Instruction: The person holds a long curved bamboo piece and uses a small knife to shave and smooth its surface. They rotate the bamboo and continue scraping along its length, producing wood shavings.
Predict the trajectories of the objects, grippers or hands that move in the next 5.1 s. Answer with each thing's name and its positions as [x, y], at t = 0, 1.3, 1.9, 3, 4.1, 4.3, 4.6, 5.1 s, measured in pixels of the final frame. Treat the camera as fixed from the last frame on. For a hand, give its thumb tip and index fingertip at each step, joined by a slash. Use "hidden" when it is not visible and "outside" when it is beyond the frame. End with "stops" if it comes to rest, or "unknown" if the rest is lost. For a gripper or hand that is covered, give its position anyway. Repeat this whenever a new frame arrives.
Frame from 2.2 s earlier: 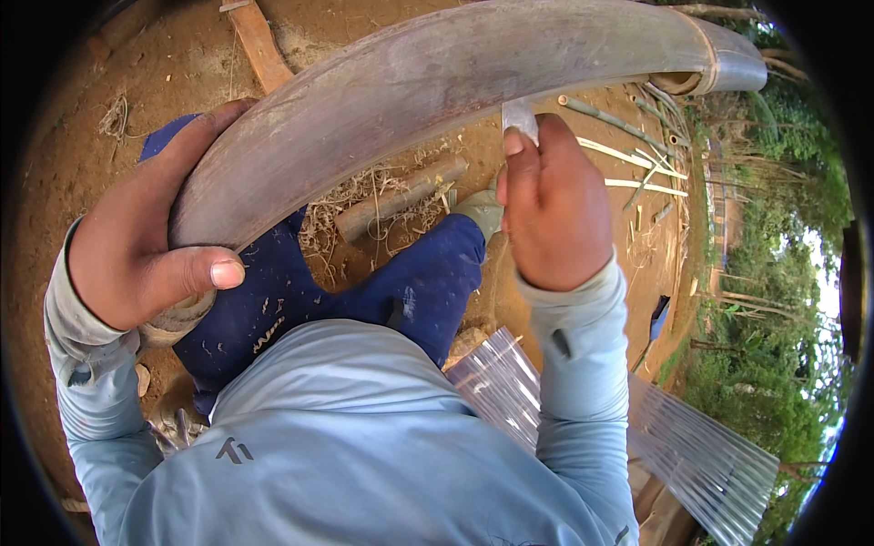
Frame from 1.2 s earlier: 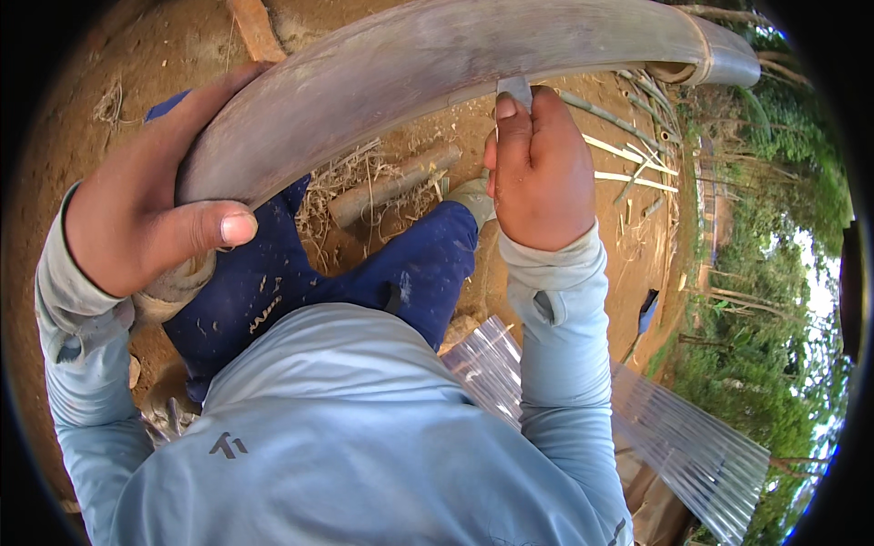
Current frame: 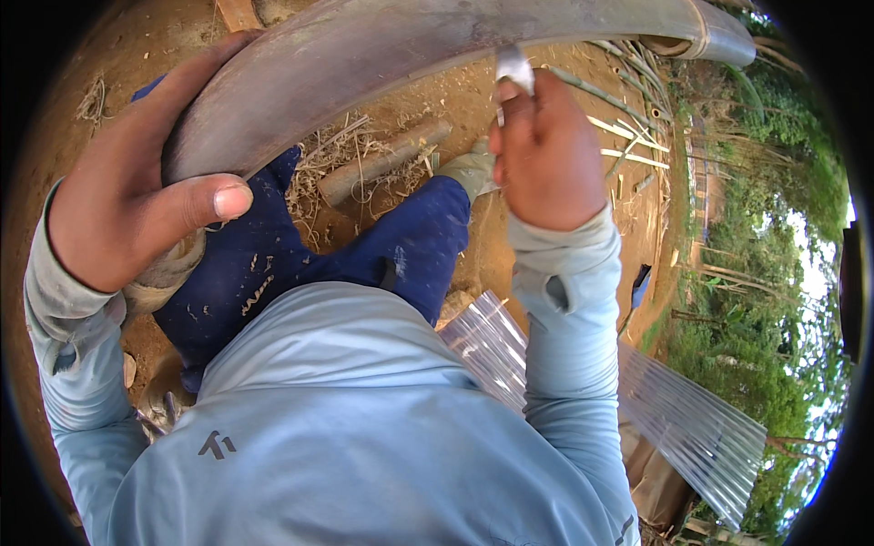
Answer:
long curved bamboo piece: [410, 33] [400, 42] [404, 31] [387, 35] [365, 39] [368, 37] [377, 40] [378, 55]
small knife: [515, 75] [464, 92] [414, 106] [403, 104] [373, 127] [447, 97] [475, 84] [341, 138]
left hand: [247, 207]/[234, 50] [243, 200]/[231, 54] [246, 196]/[243, 52] [222, 147]/[249, 47] [221, 160]/[248, 53] [225, 164]/[245, 53] [229, 176]/[245, 58] [237, 190]/[246, 44]
right hand: [518, 84]/[519, 98] [437, 118]/[457, 129] [410, 126]/[430, 129] [369, 127]/[386, 132] [390, 132]/[406, 135] [418, 118]/[428, 120] [440, 111]/[447, 113] [357, 153]/[367, 155]

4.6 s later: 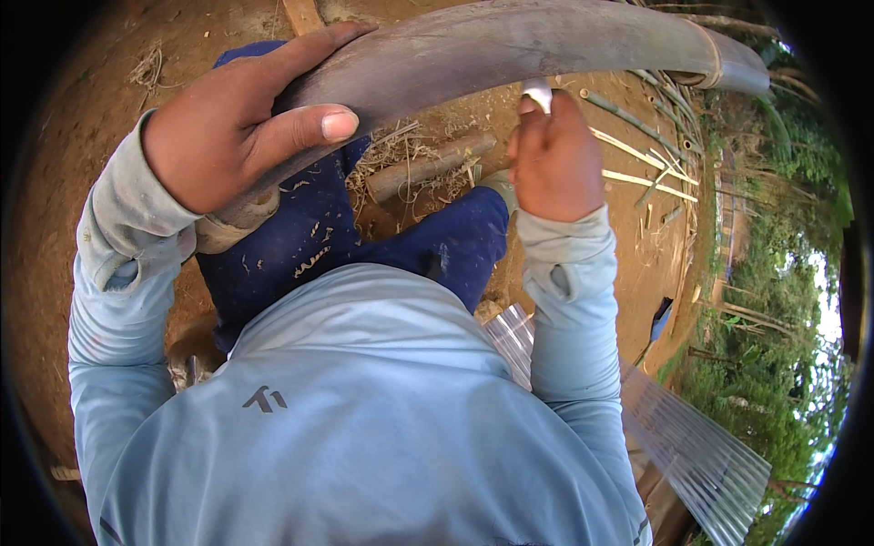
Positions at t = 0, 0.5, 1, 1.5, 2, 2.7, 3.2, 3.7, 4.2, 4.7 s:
long curved bamboo piece: [478, 45] [482, 56] [478, 59] [482, 59] [473, 55] [472, 52] [473, 51] [455, 50] [430, 42] [433, 44]
small knife: [538, 96] [422, 125] [484, 98] [382, 138] [370, 137] [304, 176] [301, 185] [306, 178] [293, 168] [314, 165]
left hand: [346, 124]/[355, 38] [360, 133]/[364, 24] [360, 121]/[377, 19] [364, 129]/[386, 20] [350, 112]/[362, 25] [354, 128]/[368, 25] [348, 114]/[360, 23] [336, 81]/[365, 25] [326, 75]/[363, 33] [323, 75]/[358, 41]
right hand: [508, 114]/[512, 117] [435, 139]/[442, 144] [448, 124]/[456, 125] [389, 153]/[403, 154] [359, 165]/[376, 169] [319, 190]/[338, 186] [316, 197]/[334, 192] [290, 198]/[294, 167] [276, 183]/[283, 168] [277, 188]/[280, 180]

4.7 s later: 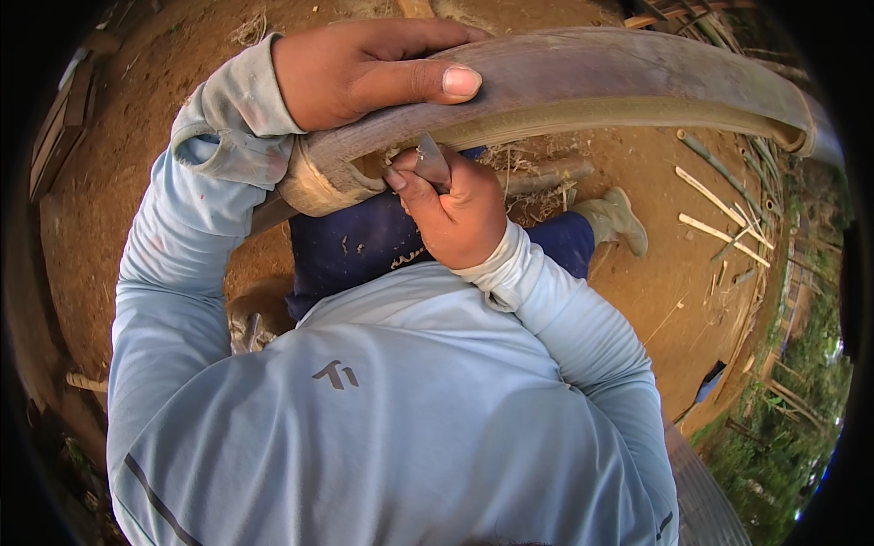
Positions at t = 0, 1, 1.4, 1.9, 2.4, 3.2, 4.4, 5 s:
long curved bamboo piece: [574, 75] [579, 103] [578, 103] [596, 93] [580, 94] [580, 91] [623, 85] [628, 82]
small knife: [433, 164] [403, 205] [402, 199] [390, 178] [449, 195] [443, 211] [697, 156] [708, 139]
left hand: [471, 82]/[495, 52] [492, 151]/[488, 51] [516, 167]/[516, 45] [496, 143]/[510, 39] [480, 117]/[490, 45] [494, 127]/[506, 45] [447, 154]/[448, 56] [457, 155]/[447, 54]
right hand: [392, 177]/[395, 170] [413, 226]/[427, 208] [413, 216]/[419, 204] [399, 191]/[406, 178] [423, 209]/[436, 188] [403, 208]/[412, 203] [695, 166]/[676, 169] [701, 147]/[693, 164]

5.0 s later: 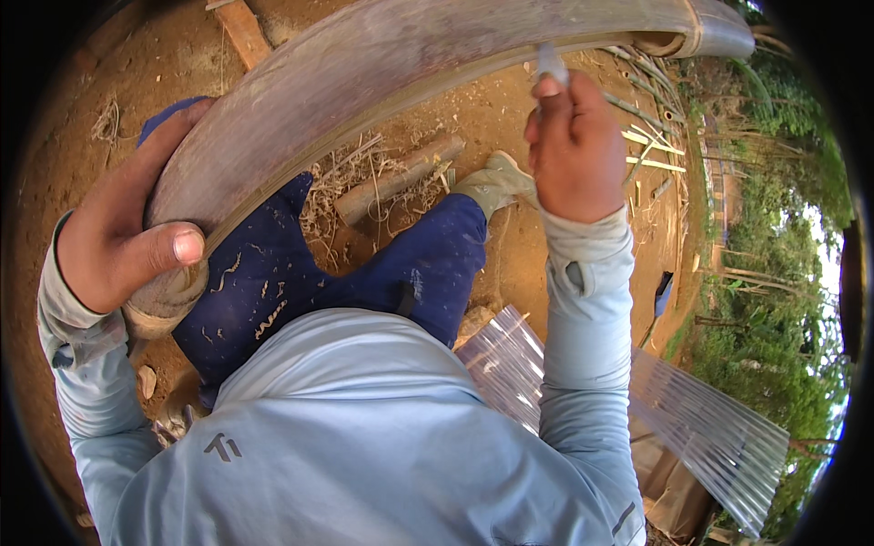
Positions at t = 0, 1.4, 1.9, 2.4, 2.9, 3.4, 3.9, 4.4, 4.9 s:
long curved bamboo piece: [403, 48] [388, 56] [376, 61] [364, 70] [362, 66] [339, 73] [330, 73] [326, 75] [321, 79]
small knife: [550, 70] [449, 97] [485, 71] [455, 80] [354, 151] [380, 120] [318, 165] [255, 235] [242, 255]
left hand: [202, 246]/[215, 114] [195, 241]/[211, 113] [197, 237]/[215, 112] [196, 234]/[213, 113] [201, 232]/[221, 108] stops
right hand: [542, 82]/[540, 104] [456, 106]/[465, 122] [460, 95]/[472, 113] [442, 109]/[456, 122] [362, 164]/[380, 171] [346, 164]/[358, 166] [319, 180]/[338, 188] [274, 238]/[295, 235] [260, 262]/[280, 256]

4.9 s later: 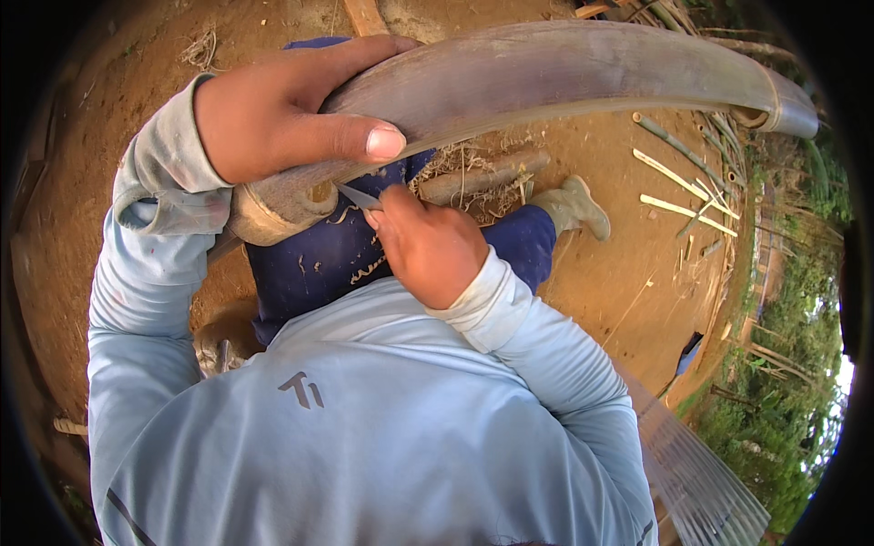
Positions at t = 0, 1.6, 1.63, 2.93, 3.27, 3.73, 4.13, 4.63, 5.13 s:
long curved bamboo piece: [526, 71] [562, 58] [563, 58] [523, 55] [525, 61] [531, 59] [525, 57] [530, 56] [535, 55]
small knife: [363, 201] [688, 111] [689, 108] [602, 106] [498, 120] [685, 101] [649, 94] [595, 109] [544, 113]
left hand: [393, 148]/[406, 61] [356, 131]/[365, 51] [358, 131]/[365, 51] [338, 126]/[350, 60] [344, 130]/[352, 64] [344, 118]/[354, 60] [327, 114]/[346, 65] unknown
right hand: [381, 212]/[402, 213] [688, 114]/[661, 128] [691, 111]/[664, 126] [591, 114]/[589, 142] [508, 138]/[519, 163] [685, 98]/[654, 109] [648, 98]/[619, 121] [585, 115]/[582, 140] [544, 125]/[545, 153]

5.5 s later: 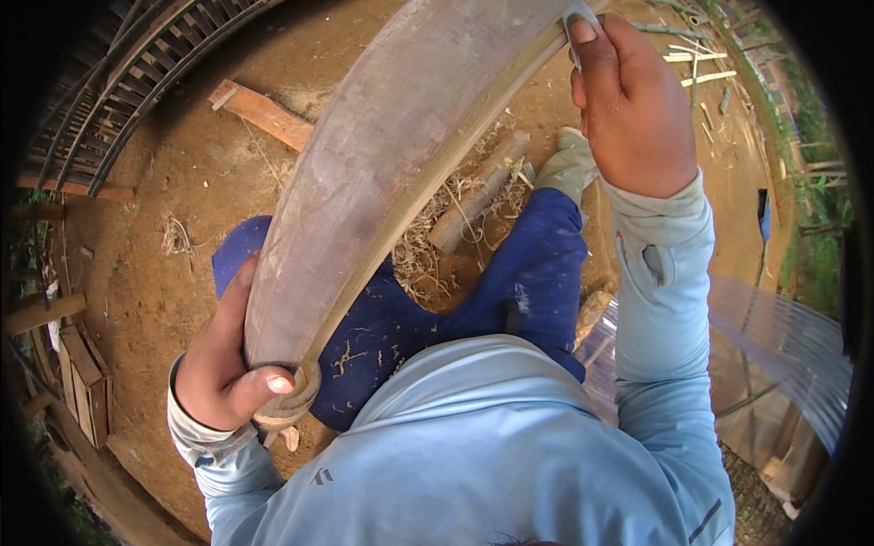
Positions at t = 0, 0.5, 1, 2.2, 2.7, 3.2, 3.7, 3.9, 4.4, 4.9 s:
long curved bamboo piece: [403, 116] [395, 124] [395, 124] [401, 107] [397, 101] [398, 108] [399, 110] [395, 114] [383, 125] [380, 134]
small knife: [579, 19] [498, 102] [489, 137] [458, 145] [432, 191] [397, 235] [528, 64] [476, 114] [464, 150] [362, 301]
left hand: [294, 385]/[263, 253] [293, 386]/[257, 255] [302, 388]/[255, 256] [314, 387]/[257, 257] [318, 388]/[257, 259] [319, 392]/[258, 261] [301, 386]/[261, 251] unknown
right hand: [578, 26]/[582, 66] [491, 117]/[511, 134] [488, 160]/[511, 173] [458, 170]/[479, 170] [440, 213]/[467, 215] [408, 256]/[431, 253] [526, 83]/[533, 112] [476, 137]/[495, 150] [464, 176]/[488, 188] [380, 310]/[407, 307]

